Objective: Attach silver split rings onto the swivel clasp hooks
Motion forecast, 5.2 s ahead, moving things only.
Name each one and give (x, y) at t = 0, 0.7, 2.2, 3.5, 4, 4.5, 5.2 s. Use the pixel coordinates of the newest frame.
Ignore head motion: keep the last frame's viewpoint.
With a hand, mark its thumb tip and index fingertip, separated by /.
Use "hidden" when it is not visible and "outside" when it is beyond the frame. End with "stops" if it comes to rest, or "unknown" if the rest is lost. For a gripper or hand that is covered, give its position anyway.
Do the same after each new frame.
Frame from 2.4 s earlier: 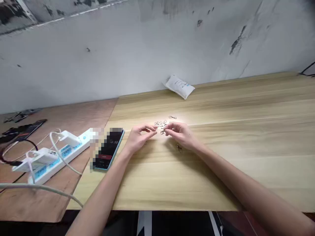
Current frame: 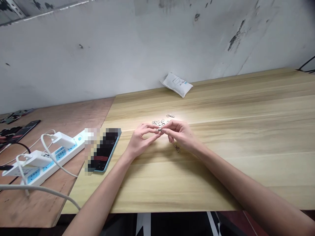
silver swivel clasp hook: (160, 130) (161, 133) (172, 137) (164, 133) (164, 133) (163, 130) (162, 131)
left hand: (160, 136)/(161, 134) (148, 135)/(150, 132) (168, 138)/(169, 138) (165, 139)/(164, 139) (165, 138)/(164, 139) (164, 133)/(166, 129) (160, 133)/(162, 135)
right hand: (163, 129)/(162, 131) (162, 132)/(161, 133) (176, 141)/(176, 141) (166, 134)/(165, 136) (166, 136)/(164, 138) (167, 130)/(165, 131) (162, 131)/(162, 133)

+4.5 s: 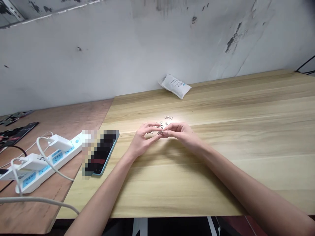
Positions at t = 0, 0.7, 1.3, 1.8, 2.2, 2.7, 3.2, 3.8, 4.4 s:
left hand: (162, 136)/(164, 131) (158, 135)/(160, 137) (157, 132)/(160, 130) (156, 134)/(161, 133) (153, 133)/(157, 133) (157, 137)/(157, 138) (158, 133)/(158, 134) (160, 136)/(160, 136) (160, 136)/(160, 134)

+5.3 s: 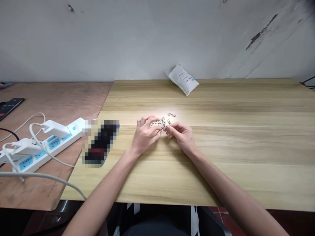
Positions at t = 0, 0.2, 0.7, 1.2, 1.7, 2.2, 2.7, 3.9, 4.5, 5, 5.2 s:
silver split ring: (162, 129) (163, 129) (163, 129) (163, 129) (163, 130) (163, 132) (166, 131) (165, 132) (163, 130) (161, 148) (161, 148)
left hand: (160, 130)/(162, 131) (161, 130)/(163, 131) (160, 129)/(163, 129) (161, 130)/(162, 131) (161, 129)/(161, 130) (160, 134)/(162, 135) (164, 132)/(165, 132) (164, 132)/(163, 132) (162, 132)/(163, 133) (156, 138)/(158, 137) (152, 130)/(153, 127)
right hand: (168, 127)/(167, 128) (170, 126)/(168, 128) (171, 127)/(169, 129) (170, 126)/(169, 129) (170, 127)/(168, 127) (169, 130)/(168, 129) (170, 125)/(169, 123) (169, 127)/(168, 126) (169, 128)/(167, 126) (173, 133)/(169, 132) (172, 130)/(170, 131)

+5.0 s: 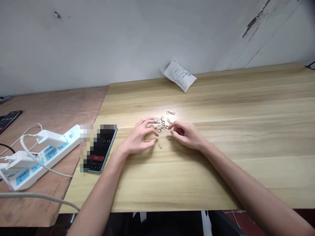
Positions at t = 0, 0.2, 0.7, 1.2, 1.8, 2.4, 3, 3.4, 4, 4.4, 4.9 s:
silver swivel clasp hook: (168, 128) (167, 128) (161, 134) (163, 133) (163, 131) (162, 133) (162, 139) (162, 135) (163, 133) stops
left hand: (155, 139)/(158, 138) (151, 131)/(151, 128) (161, 138)/(159, 139) (162, 136)/(161, 137) (163, 134)/(164, 136) (163, 136)/(161, 137) (158, 142)/(160, 143) (161, 136)/(162, 138) (162, 136)/(162, 136) (161, 137)/(160, 138) (162, 138)/(163, 139)
right hand: (173, 133)/(169, 132) (172, 130)/(170, 131) (164, 141)/(160, 134) (165, 137)/(164, 140) (167, 134)/(164, 136) (166, 135)/(164, 137) (164, 137)/(163, 139) (164, 137)/(164, 138) (165, 135)/(164, 136) (165, 135)/(165, 136) (167, 132)/(165, 129)

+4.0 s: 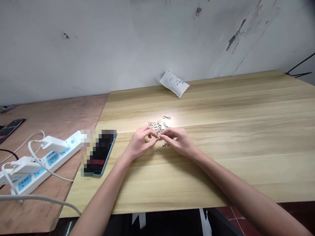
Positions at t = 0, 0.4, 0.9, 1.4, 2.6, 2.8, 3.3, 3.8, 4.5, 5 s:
silver swivel clasp hook: (159, 136) (159, 136) (161, 135) (164, 138) (162, 135) (162, 135) (156, 159) (160, 148) (164, 134) (163, 130)
left hand: (158, 139)/(158, 139) (157, 139)/(156, 140) (158, 140)/(159, 141) (160, 141)/(161, 141) (158, 137)/(159, 138) (158, 137)/(159, 138) (155, 148)/(156, 148) (147, 166)/(148, 149) (161, 134)/(160, 127) (158, 130)/(159, 131)
right hand: (161, 137)/(160, 139) (161, 137)/(161, 139) (162, 135)/(161, 132) (164, 137)/(164, 136) (165, 134)/(165, 141) (165, 133)/(164, 139) (166, 145)/(167, 144) (152, 164)/(154, 160) (167, 136)/(168, 137) (165, 134)/(166, 135)

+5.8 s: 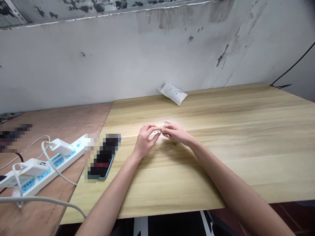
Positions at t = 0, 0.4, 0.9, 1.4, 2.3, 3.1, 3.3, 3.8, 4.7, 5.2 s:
silver swivel clasp hook: (160, 130) (163, 132) (164, 134) (168, 136) (170, 141) (171, 146) (170, 145) (180, 167) (180, 167) (169, 161)
left hand: (160, 133)/(162, 129) (162, 134)/(166, 131) (163, 135)/(165, 133) (165, 136)/(167, 134) (167, 140)/(170, 139) (167, 141)/(168, 143) (166, 139)/(166, 142) (161, 137)/(163, 137) (163, 139)/(165, 140) (168, 144)/(169, 145)
right hand: (160, 130)/(167, 135) (163, 132)/(169, 138) (163, 130)/(170, 137) (164, 127)/(170, 137) (163, 128)/(171, 144) (165, 129)/(169, 149) (164, 130)/(167, 148) (162, 138)/(167, 142) (194, 165)/(185, 162) (179, 158)/(182, 164)

